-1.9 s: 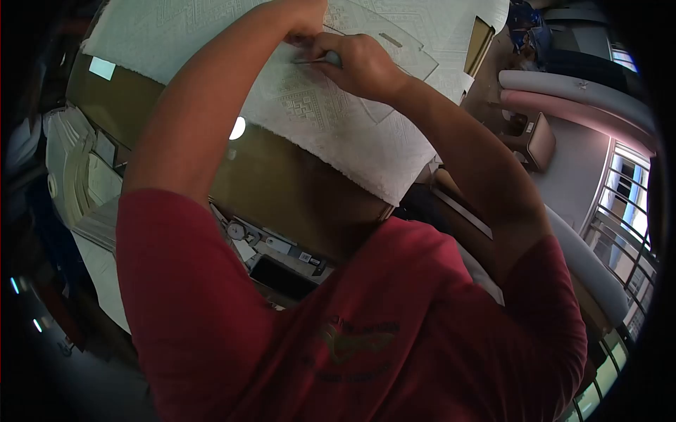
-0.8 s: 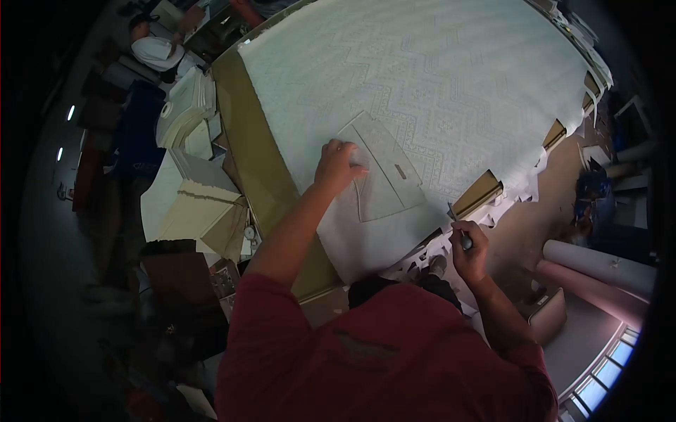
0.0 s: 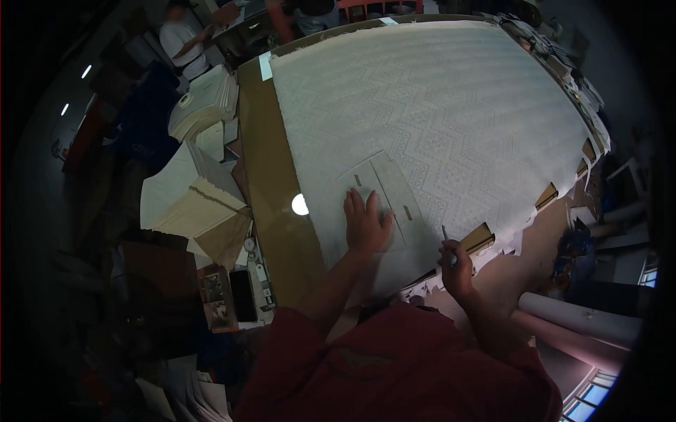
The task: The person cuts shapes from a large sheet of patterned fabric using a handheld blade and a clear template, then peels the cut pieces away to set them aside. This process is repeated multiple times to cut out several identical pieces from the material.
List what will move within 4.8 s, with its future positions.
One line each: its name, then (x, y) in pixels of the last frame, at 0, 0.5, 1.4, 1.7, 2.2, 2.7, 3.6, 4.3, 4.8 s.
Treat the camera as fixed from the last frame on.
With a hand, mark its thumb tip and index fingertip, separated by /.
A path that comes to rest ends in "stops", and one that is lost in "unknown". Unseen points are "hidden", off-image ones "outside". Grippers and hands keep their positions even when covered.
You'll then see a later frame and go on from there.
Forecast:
gray-handled cutting blade: (449, 247) (459, 209) (490, 177) stops
clear plastic template: (382, 203) (411, 199) (458, 173) (450, 173) stops
white patterned fabric cutout: hidden hidden (373, 212) (371, 210) (384, 186) (344, 222) stops
small metal ruler: hidden hidden hidden hidden hidden (254, 273) (163, 243) (154, 203) (164, 208)
left hand: (391, 214)/(373, 192) (417, 208)/(400, 188) (397, 205)/(363, 204) (394, 198)/(361, 202) (377, 200)/(366, 205) (268, 271)/(259, 277) (169, 244)/(167, 241) (158, 209)/(150, 217) (322, 212)/(315, 203)
right hand: (444, 252)/(445, 245) (450, 231)/(452, 216) (479, 196)/(481, 182) stops

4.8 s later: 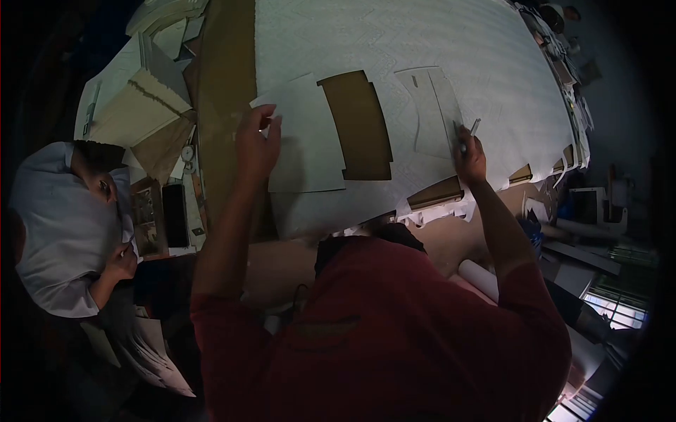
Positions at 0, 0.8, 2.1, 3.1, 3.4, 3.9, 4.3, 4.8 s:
clear plastic template: (434, 112) (434, 112) (423, 108) (419, 103) stops
white patterned fabric cutout: (302, 136) (300, 137) (254, 143) stops
left hand: (278, 120)/(271, 108) (299, 145)/(268, 151) (405, 123)/(403, 91) (409, 118)/(404, 86) stops

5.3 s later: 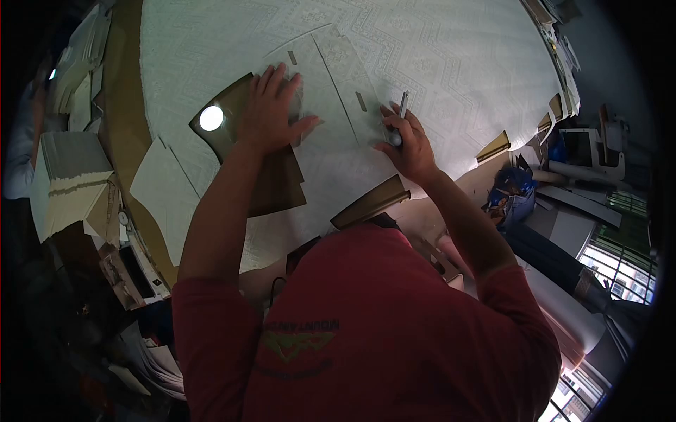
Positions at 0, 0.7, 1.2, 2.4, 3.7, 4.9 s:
gray-handled cutting blade: (400, 115) (400, 115) (393, 116) (393, 116) (421, 143) (405, 140)
clear plastic template: (324, 93) (324, 92) (325, 92) (325, 93) (338, 102) (338, 102)
right hand: (378, 147)/(387, 122) (378, 146)/(385, 123) (376, 147)/(381, 128) (376, 147)/(381, 129) (410, 158)/(411, 146) (398, 147)/(398, 141)

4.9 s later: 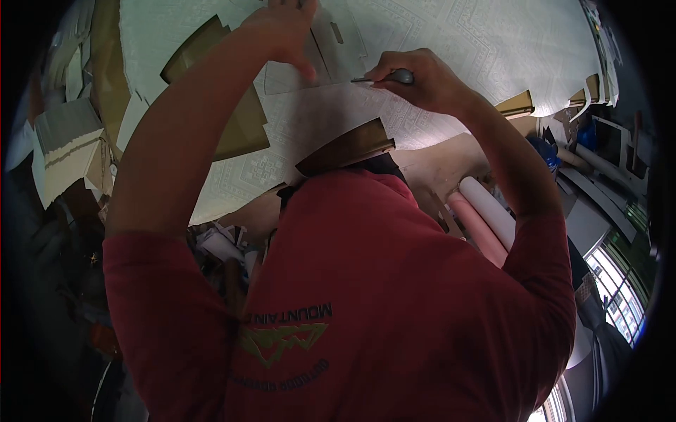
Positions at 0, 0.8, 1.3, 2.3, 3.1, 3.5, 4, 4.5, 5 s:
gray-handled cutting blade: (384, 78) (391, 95) (390, 95) (402, 47) (396, 48) (398, 59) (389, 56) outside outside
right hand: (376, 86)/(376, 79) (381, 91)/(389, 87) (378, 90)/(388, 90) (395, 57)/(393, 49) (390, 58)/(387, 49) (390, 58)/(395, 54) (378, 55)/(388, 52) outside outside

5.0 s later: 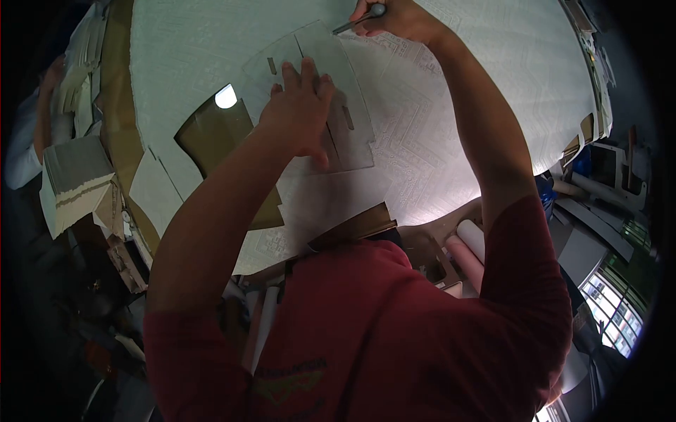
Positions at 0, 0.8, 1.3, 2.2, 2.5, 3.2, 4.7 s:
gray-handled cutting blade: (360, 19) (357, 43) (343, 19) (270, 32) (253, 43) (234, 50) (277, 193)
left hand: (317, 156)/(320, 79) (316, 157)/(322, 77) (318, 157)/(320, 74) (314, 155)/(319, 79) (314, 155)/(322, 77) (312, 158)/(322, 79) (308, 139)/(336, 82)
right hand: (352, 26)/(350, 22) (345, 43)/(353, 37) (328, 24)/(340, 18) (272, 9)/(272, 5) (250, 12)/(251, 8) outside (270, 186)/(279, 189)

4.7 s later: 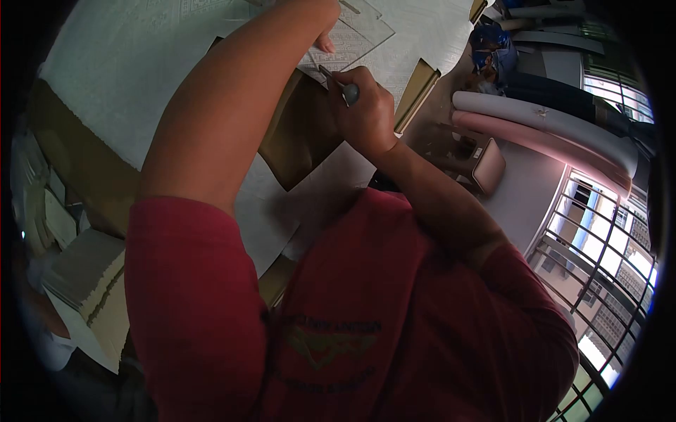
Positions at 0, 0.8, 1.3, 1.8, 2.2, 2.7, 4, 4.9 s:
gray-handled cutting blade: (339, 84) (317, 44) (243, 11) (362, 106) (432, 89) outside outside outside
clear plastic template: (345, 25) (345, 25) (345, 25) (345, 25) (300, 13) (323, 3) outside outside
white patterned fabric cutout: (264, 224) (264, 224) (264, 224) (264, 224) (264, 224) (264, 224) (264, 224) (219, 210)
left hand: (321, 46)/outside (281, 19)/outside (278, 10)/outside (284, 26)/(260, 9) (344, 59)/(317, 35) (355, 63)/(335, 41) (160, 94)/(137, 122) (201, 214)/(193, 231)
right hand: (328, 84)/(339, 78) (308, 45)/(315, 39) (234, 13)/(234, 2) (354, 109)/(348, 102) (420, 96)/(418, 86) (376, 18)/(378, 1) (430, 0)/outside outside

